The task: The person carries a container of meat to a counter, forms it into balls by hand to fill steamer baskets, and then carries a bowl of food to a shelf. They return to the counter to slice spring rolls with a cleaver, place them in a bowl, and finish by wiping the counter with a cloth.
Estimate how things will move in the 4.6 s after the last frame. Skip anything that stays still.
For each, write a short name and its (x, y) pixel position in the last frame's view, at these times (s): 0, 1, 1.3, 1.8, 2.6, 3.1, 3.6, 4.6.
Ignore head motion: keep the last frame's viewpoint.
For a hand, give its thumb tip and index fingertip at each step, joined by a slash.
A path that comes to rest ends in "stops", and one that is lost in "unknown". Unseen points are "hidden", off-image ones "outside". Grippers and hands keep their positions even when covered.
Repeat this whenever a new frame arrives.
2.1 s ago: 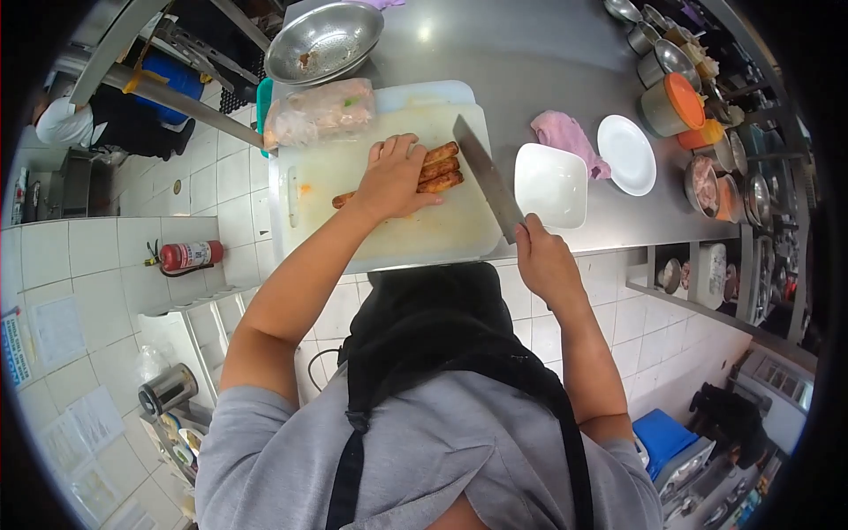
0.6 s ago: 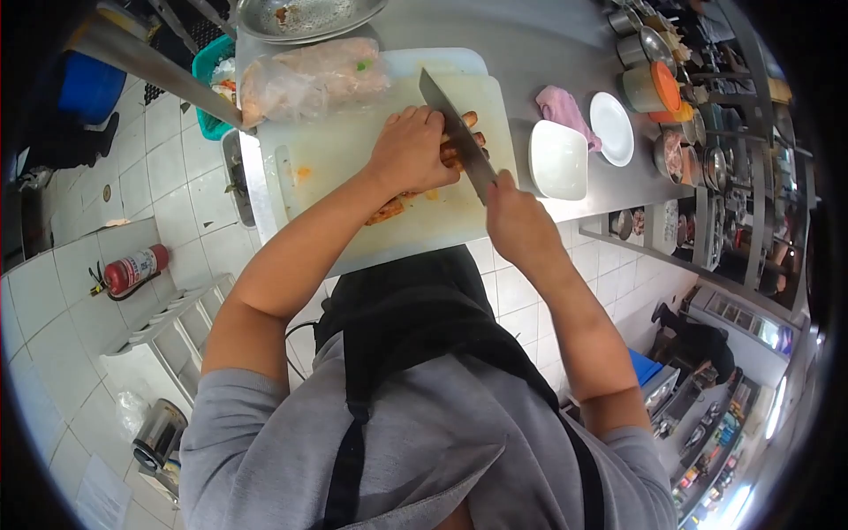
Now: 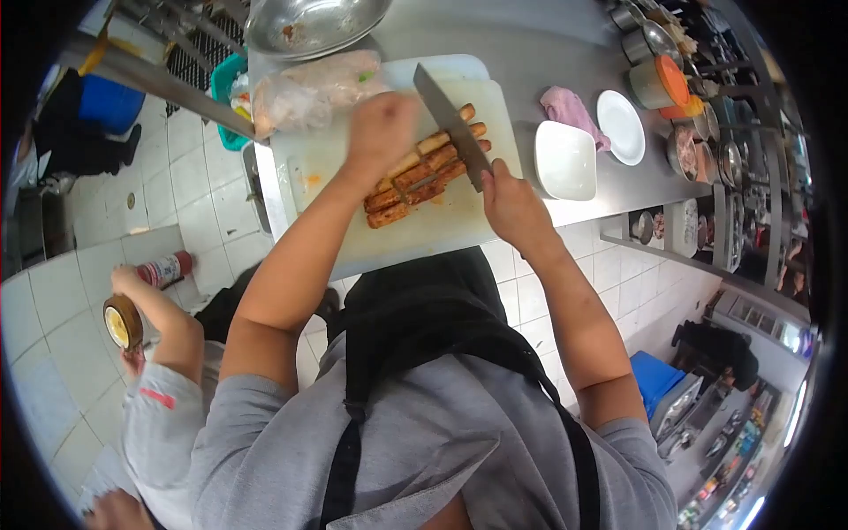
steel cleaver: (453, 126) (497, 243) (576, 244) (617, 222) (475, 134) stops
bunch of fried spring rolls: (424, 168) (477, 138) (581, 157) (568, 164) (568, 164) (568, 164) (577, 162) (581, 157)
left hand: (413, 107)/(401, 119) (509, 156)/(481, 122) (591, 179)/(578, 146) (558, 35)/(556, 36) (393, 234)/(366, 182) (425, 202)/(428, 164) (565, 181)/(571, 138) (555, 181)/(557, 148)
right hand: (488, 174)/(498, 179) (527, 263)/(520, 274) (597, 266)/(591, 278) (641, 265)/(631, 267) (428, 198)/(399, 164) (542, 185)/(546, 156) (587, 185)/(588, 148) (601, 156)/(595, 146)

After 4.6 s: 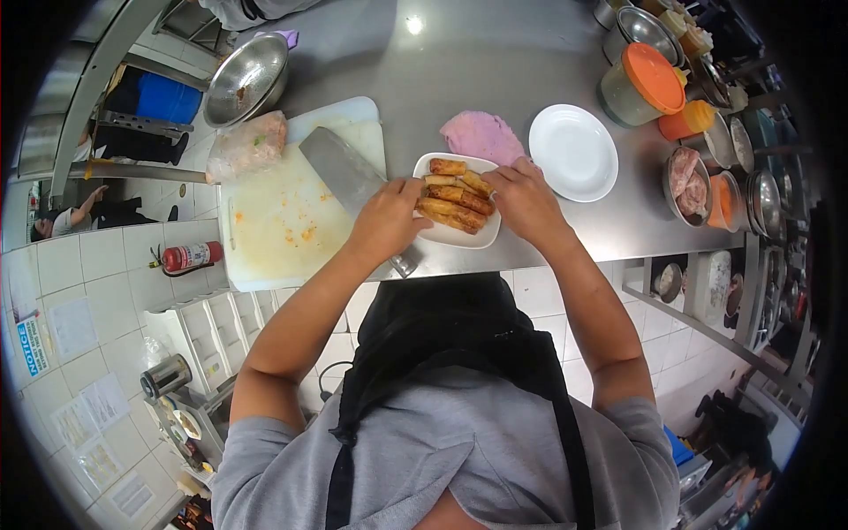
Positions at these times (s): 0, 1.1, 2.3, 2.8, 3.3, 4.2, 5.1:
steel cleaver: (350, 182) (350, 182) (350, 182) (350, 182) (350, 182) (350, 182) (306, 212)
bunch of fried spring rolls: (456, 195) (457, 200) (246, 454) (217, 475) (217, 475) hidden hidden
square white bowl: (456, 200) (458, 197) (245, 453) (217, 475) (217, 475) hidden hidden
left hand: (423, 225)/(422, 187) (348, 256)/(336, 233) (392, 493)/(392, 492) (495, 489)/(497, 487) (360, 474)/(363, 474) (372, 346)/(369, 334) (211, 290)/(214, 279)
right hand: (504, 192)/(492, 179) (499, 176)/(495, 164) (241, 433)/(242, 431) (220, 465)/(228, 461) (435, 302)/(446, 291) (487, 237)/(488, 211) (337, 236)/(337, 222)

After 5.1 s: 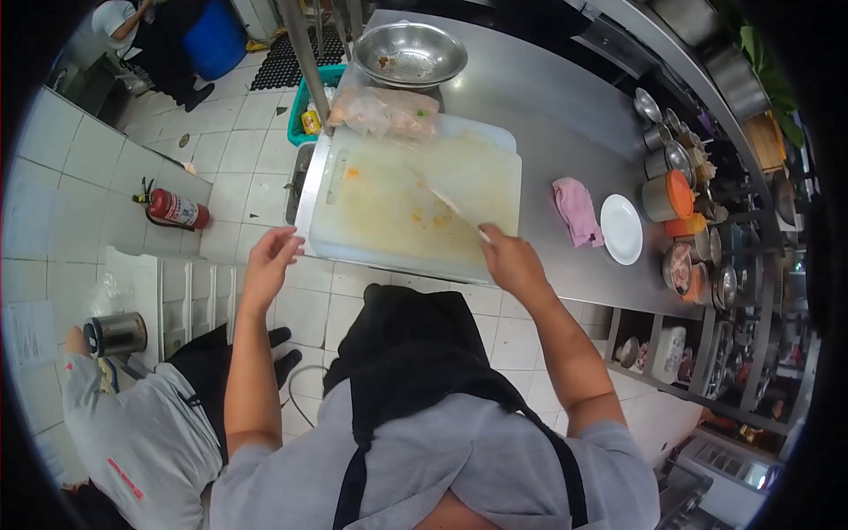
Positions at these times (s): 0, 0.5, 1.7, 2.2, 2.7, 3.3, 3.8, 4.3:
steel cleaver: (453, 208) (469, 231) (335, 175) (466, 195) (431, 184) stops
pink cloth: (576, 211) (576, 211) (576, 211) (576, 211) (576, 211) (555, 248) (555, 142) (609, 161)
round white plate: (621, 229) (621, 229) (621, 229) (621, 229) (621, 229) (621, 229) (642, 251) (651, 257)
left hand: (291, 242)/(294, 232) (251, 205)/(257, 197) (250, 120)/(257, 101) (292, 144)/(305, 129) (597, 231)/(600, 215) (563, 276)/(571, 258) (578, 154)/(570, 121) (626, 174)/(627, 159)
right hand: (493, 241)/(491, 229) (467, 263)/(466, 267) (338, 210)/(346, 213) (450, 250)/(460, 244) (503, 353)/(509, 343) (608, 290)/(620, 278) (627, 277)/(639, 267) (642, 291)/(655, 279)

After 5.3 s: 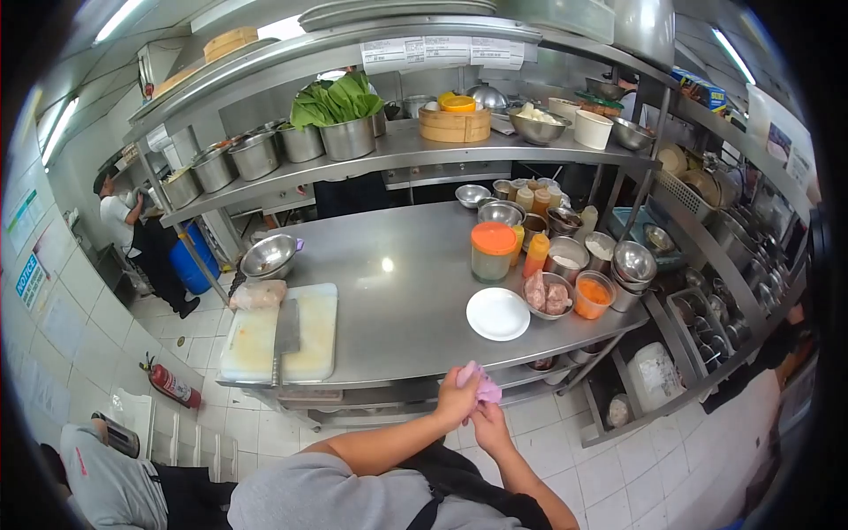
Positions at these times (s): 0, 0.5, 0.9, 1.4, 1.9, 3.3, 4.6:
pink cloth: (478, 387) (446, 334) (421, 340) stops
white paper order ticket: (159, 138) (159, 138) (159, 138) (149, 144) (178, 106) (331, 70) (404, 58)
left hand: (475, 372)/(473, 370) (433, 314)/(436, 324) (386, 305)/(384, 278) (138, 151)/(138, 153) (179, 118)/(178, 112) (323, 60)/(326, 75) (392, 60)/(395, 78)
right hand: (468, 410)/(468, 398) (486, 396)/(479, 375) (513, 402)/(509, 402) (536, 462)/(537, 464) (533, 446)/(532, 448) (538, 443)/(536, 445) (532, 472)/(531, 471)

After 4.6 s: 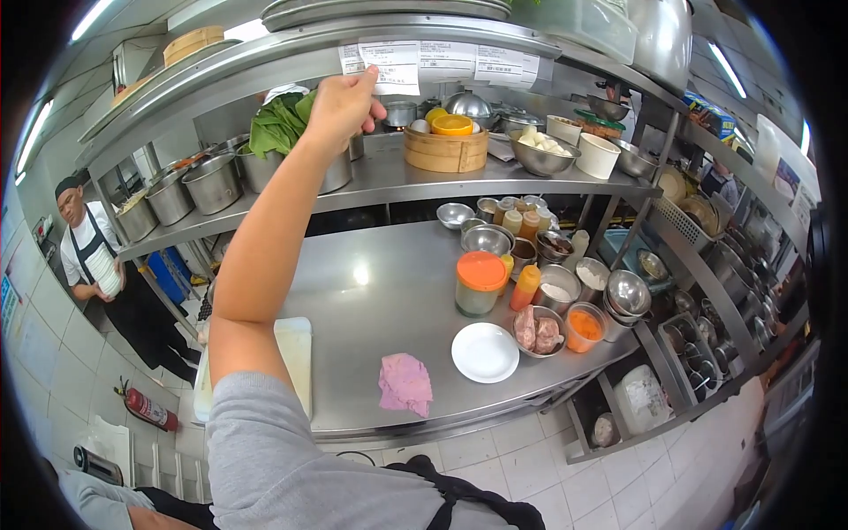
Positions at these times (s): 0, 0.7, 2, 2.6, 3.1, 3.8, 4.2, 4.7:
pink cloth: (405, 383) (409, 378) (453, 377) hidden hidden (440, 384) (441, 383) (456, 392)
small steel bowl: (628, 293) (628, 293) (635, 292) (649, 335) hidden hidden (548, 518) hidden
left hand: (376, 72)/(378, 95) (418, 403)/(418, 378) (468, 395)/(460, 369) unknown
right hand: (522, 503)/(520, 501) (553, 494)/(564, 491) (634, 315)/(637, 315) (673, 345)/(664, 335) (580, 501)/(572, 502) (566, 500)/(561, 503) (561, 518)/(558, 521) outside

